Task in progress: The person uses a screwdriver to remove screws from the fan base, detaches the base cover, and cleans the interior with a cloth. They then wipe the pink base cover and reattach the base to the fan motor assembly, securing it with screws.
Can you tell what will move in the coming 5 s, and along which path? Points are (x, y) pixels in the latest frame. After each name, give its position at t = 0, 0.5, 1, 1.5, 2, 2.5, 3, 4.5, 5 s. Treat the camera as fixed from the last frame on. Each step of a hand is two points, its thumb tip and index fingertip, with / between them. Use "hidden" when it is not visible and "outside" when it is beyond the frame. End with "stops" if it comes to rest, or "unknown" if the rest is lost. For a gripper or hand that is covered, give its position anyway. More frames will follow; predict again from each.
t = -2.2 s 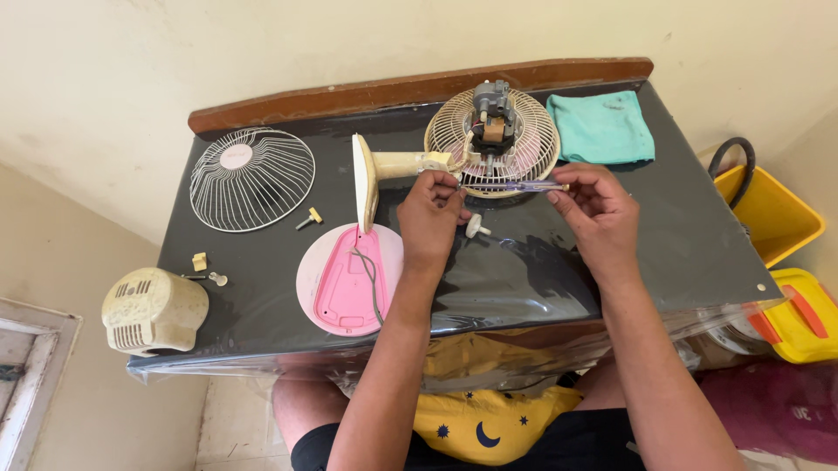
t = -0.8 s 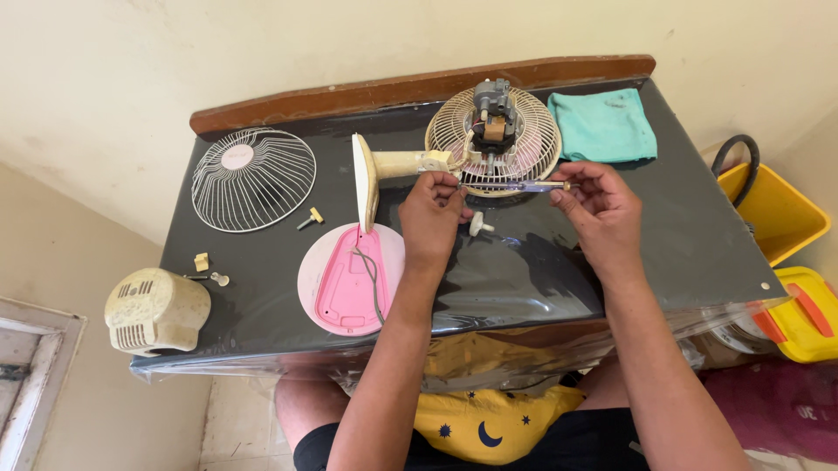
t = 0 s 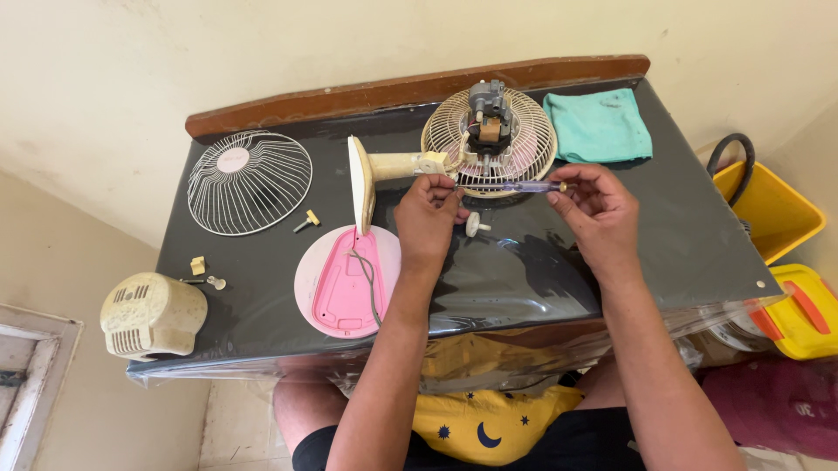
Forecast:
blue-handled screwdriver: (516, 187) (514, 185) (519, 188) (541, 177) (550, 216) (532, 232) (512, 233) (493, 223) (500, 228)
white plastic gear with metal link arm: (473, 224) (472, 224) (473, 223) (481, 229) (484, 237) (488, 264) (493, 263) (488, 251) (493, 252)
left hand: (461, 191)/(454, 185) (459, 189)/(452, 184) (463, 193)/(457, 185) (463, 193)/(462, 184) (462, 197)/(461, 190) (461, 226)/(463, 219) (472, 232)/(475, 225) (461, 229)/(464, 224) (481, 246)/(481, 231)
right hand: (551, 195)/(560, 173) (548, 196)/(550, 182) (552, 190)/(555, 179) (580, 180)/(586, 173) (584, 211)/(584, 205) (557, 221)/(561, 209) (490, 240)/(485, 215) (488, 225)/(485, 207) (503, 224)/(497, 206)

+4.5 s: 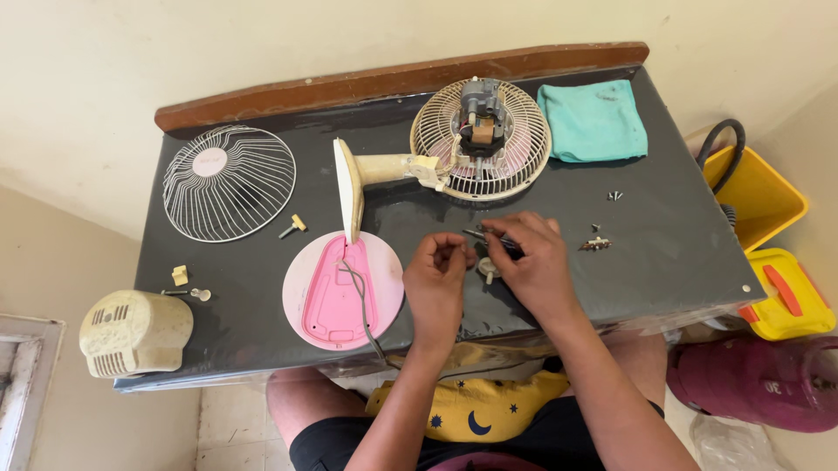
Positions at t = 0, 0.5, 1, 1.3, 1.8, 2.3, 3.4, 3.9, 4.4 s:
white plastic gear with metal link arm: (488, 267) (494, 271) (493, 274) (490, 273) (462, 272) (291, 300) (251, 309) stops
left hand: (461, 243)/(463, 239) (482, 264)/(482, 248) (489, 292)/(487, 257) (486, 290)/(485, 262) (452, 293)/(453, 263) (266, 335)/(260, 305) (232, 338)/(222, 309) (444, 299)/(445, 271) (481, 268)/(483, 247)
right hand: (488, 240)/(486, 222) (504, 239)/(499, 221) (504, 294)/(500, 261) (501, 289)/(497, 261) (472, 286)/(467, 261) (289, 319)/(274, 292) (315, 300)/(307, 284) (489, 262)/(487, 252) (490, 254)/(491, 246)

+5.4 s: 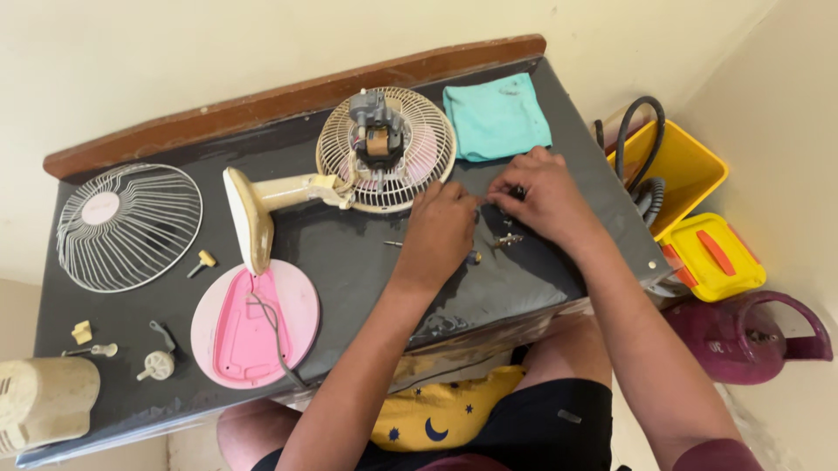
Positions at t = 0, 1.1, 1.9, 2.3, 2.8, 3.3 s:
short metal shaft with white fitting: (508, 241) (517, 237) (565, 218) (575, 210) stops
small dark screw: (507, 221) hidden (585, 207) (583, 206) hidden hidden
left hand: (470, 217)/(481, 202) (508, 247)/(507, 233) (560, 221)/(559, 215) (568, 216)/(565, 212) (569, 229)/(566, 210) (440, 227)/(439, 206)
right hand: (494, 202)/(497, 194) (524, 222)/(523, 215) (597, 208)/(600, 200) (596, 211)/(599, 199) (608, 206)/(605, 193) (582, 208)/(577, 190)

